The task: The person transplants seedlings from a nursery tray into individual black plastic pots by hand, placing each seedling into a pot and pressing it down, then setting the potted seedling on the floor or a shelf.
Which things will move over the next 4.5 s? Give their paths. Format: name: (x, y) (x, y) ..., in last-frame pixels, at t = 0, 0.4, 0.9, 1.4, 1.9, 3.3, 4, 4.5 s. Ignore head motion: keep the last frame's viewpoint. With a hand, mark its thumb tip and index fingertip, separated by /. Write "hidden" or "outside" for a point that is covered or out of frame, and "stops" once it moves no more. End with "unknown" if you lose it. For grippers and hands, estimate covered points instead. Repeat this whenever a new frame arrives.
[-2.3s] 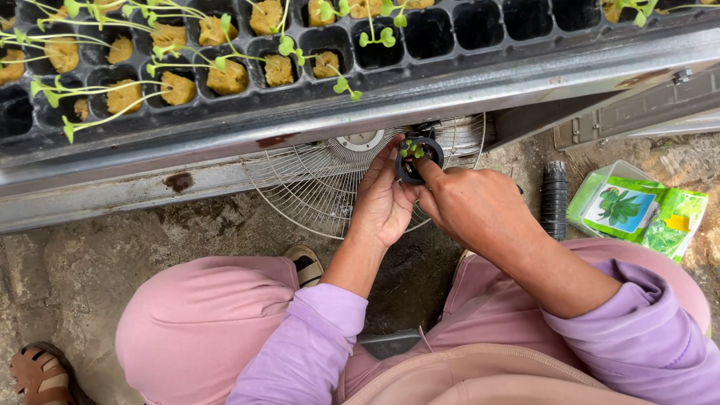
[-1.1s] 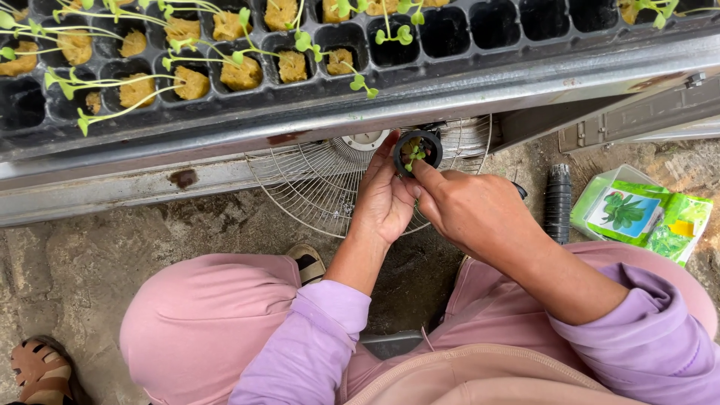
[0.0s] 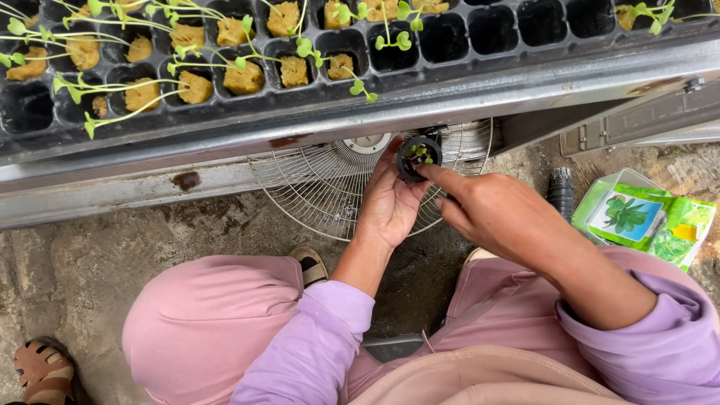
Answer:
black plastic net pot with seedling: (419, 158) (422, 166) (381, 165) hidden hidden (312, 151) stops
thin wooden stick: hidden hidden hidden hidden hidden hidden (440, 159) (540, 187)
left hand: (396, 156)/(399, 138) (397, 163)/(403, 147) (377, 152)/(375, 155) (314, 160)/(316, 147) (335, 166)/(339, 125) (388, 191)/(398, 181) (413, 166)/(419, 156) (428, 243)/(400, 203)
right hand: (444, 203)/(428, 166) (440, 211)/(443, 145) (443, 214)/(440, 149) (445, 232)/(430, 182) (447, 236)/(429, 185) (461, 212)/(449, 174) (452, 172)/(440, 158) (578, 178)/(582, 169)

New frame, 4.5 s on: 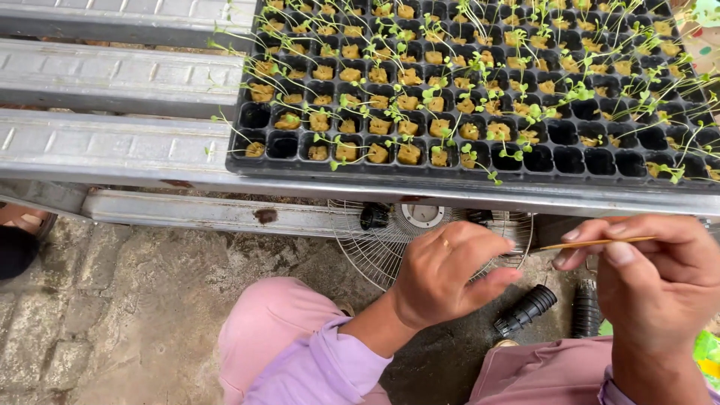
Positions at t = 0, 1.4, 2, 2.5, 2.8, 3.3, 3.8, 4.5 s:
black plastic net pot: hidden hidden hidden hidden hidden (516, 316) (535, 317) (558, 242)
seedling in yellow rockwool cube: (347, 152) hidden (364, 130) (475, 253) (462, 227) (475, 218) (474, 225) (507, 245)
short stack of black net pots: (525, 311) (525, 311) (525, 311) (525, 311) (525, 311) (537, 298) (544, 301) (550, 273)
left hand: (514, 267)/(499, 238) (389, 138)/(382, 136) (383, 165)/(376, 167) (491, 257)/(506, 234) (479, 231)/(485, 218) (493, 221)/(492, 208) (494, 225)/(493, 217) (508, 240)/(516, 229)
right hand: (615, 240)/(617, 235) (415, 151)/(421, 152) (538, 281)/(540, 273) (445, 255)/(443, 248) (463, 241)/(460, 227) (531, 303)/(553, 317) (526, 311)/(548, 323) (546, 258)/(576, 221)

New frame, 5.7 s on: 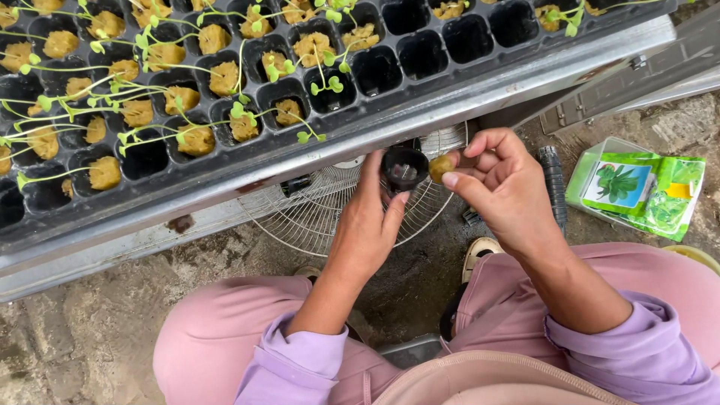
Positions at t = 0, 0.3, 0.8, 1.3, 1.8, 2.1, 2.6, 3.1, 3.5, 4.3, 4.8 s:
black plastic net pot: (404, 168) (384, 178) (384, 171) (394, 174) (395, 177) (397, 179) (398, 178) (402, 182) (407, 188) (400, 191) (401, 193)
seedling in yellow rockwool cube: (441, 169) (430, 167) (425, 179) hidden hidden hidden hidden hidden (400, 189) hidden hidden
left hand: (406, 196)/(384, 152) (393, 194)/(371, 167) (370, 180)/(364, 155) (382, 187)/(371, 155) (384, 191)/(370, 157) (387, 194)/(372, 159) (388, 195)/(374, 160) (378, 190)/(382, 176) (375, 186)/(388, 188) (373, 186)/(381, 183) (380, 189)/(385, 170)
right hand: (455, 173)/(464, 153) (443, 177)/(446, 167) (437, 192)/(444, 178) (426, 204)/(414, 187) (428, 209)/(405, 189) (433, 209)/(405, 187) (417, 215)/(391, 182) (409, 230)/(395, 180) (462, 199)/(434, 168) (410, 223)/(403, 190) (405, 232)/(389, 190)

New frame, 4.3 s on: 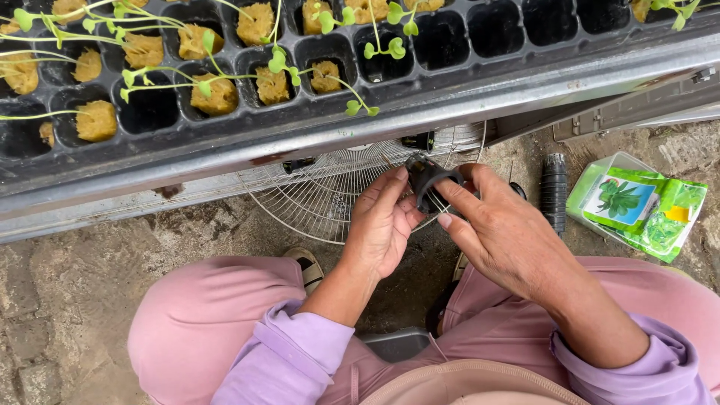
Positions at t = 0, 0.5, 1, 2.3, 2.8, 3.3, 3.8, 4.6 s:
black plastic net pot: (431, 183) (435, 186) (423, 178) (423, 195) (421, 188) (428, 190) (420, 184) (442, 165)
left hand: (402, 174)/(410, 172) (414, 179)/(419, 158) (393, 170)/(404, 166) (409, 173)/(423, 177) (408, 173)/(424, 178) (410, 182)/(419, 185) (401, 170)/(419, 171) (394, 201)/(394, 192)
right hand: (445, 222)/(439, 184) (436, 231)/(422, 182) (438, 222)/(427, 178) (448, 230)/(446, 194) (443, 232)/(451, 194) (433, 233)/(453, 191) (457, 247)/(463, 193) (438, 198)/(457, 154)

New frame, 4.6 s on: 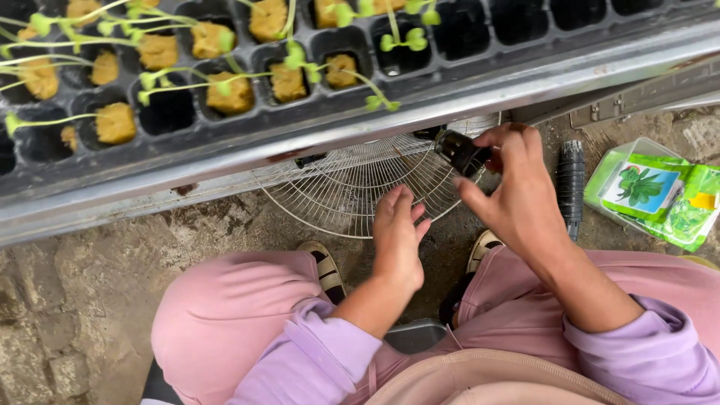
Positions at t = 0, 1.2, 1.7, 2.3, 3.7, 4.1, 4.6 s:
black plastic net pot: (461, 152) hidden (325, 180) stops
black plastic net pot: hidden (488, 217) (472, 227) (460, 214) (406, 209) (512, 253) hidden
thin wooden stick: hidden hidden hidden hidden (483, 198) outside (243, 53)
short stack of black net pots: (526, 187) (526, 187) (510, 205) hidden hidden (490, 206) (490, 206)
left hand: (411, 191)/(411, 183) (405, 196)/(404, 182) (452, 218)/(450, 210) (452, 223)/(452, 212) (401, 158)/(405, 158) (577, 265)/(547, 249) (194, 182)/(168, 146)
right hand: (457, 185)/(476, 139) (510, 205)/(532, 215) (482, 217)/(479, 223) (497, 210)/(489, 191) (501, 218)/(467, 181) outside (296, 63)/(275, 17)

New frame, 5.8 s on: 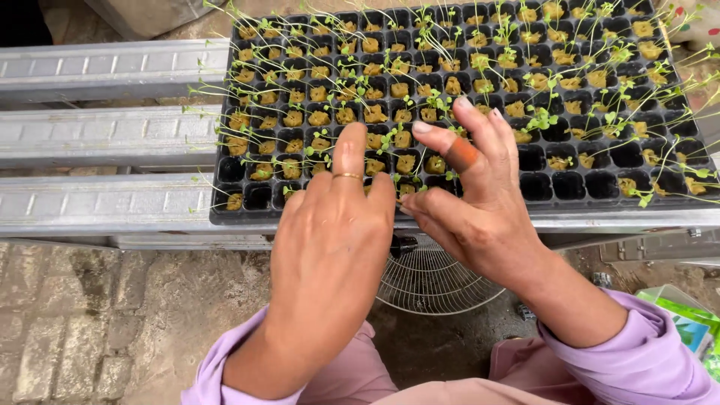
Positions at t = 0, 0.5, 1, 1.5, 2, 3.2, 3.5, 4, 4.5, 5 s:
black plastic net pot: hidden hidden hidden hidden (475, 242) (497, 243) (494, 245) (494, 247) (499, 251) (497, 244)
seedling in yellow rockwool cube: (371, 216) (359, 234) (492, 286) (515, 238) (535, 235) (497, 246) (489, 248) (485, 249) stops
left hand: (373, 207)/(371, 192) (370, 259)/(370, 233) (504, 294)/(502, 279) (520, 242)/(515, 227) (463, 233)/(460, 224) (478, 228)/(481, 228) (473, 230)/(482, 233) (472, 229)/(479, 233) (481, 230)/(491, 231) (473, 223)/(482, 229)
right hand: (409, 212)/(421, 204) (522, 259)/(538, 250) (516, 274)/(504, 273) (529, 239)/(531, 230) (547, 239)/(549, 222) (506, 263)/(500, 245) (534, 254)/(531, 230) (500, 260)/(498, 234) (499, 266)/(492, 255) (501, 272)/(510, 234)

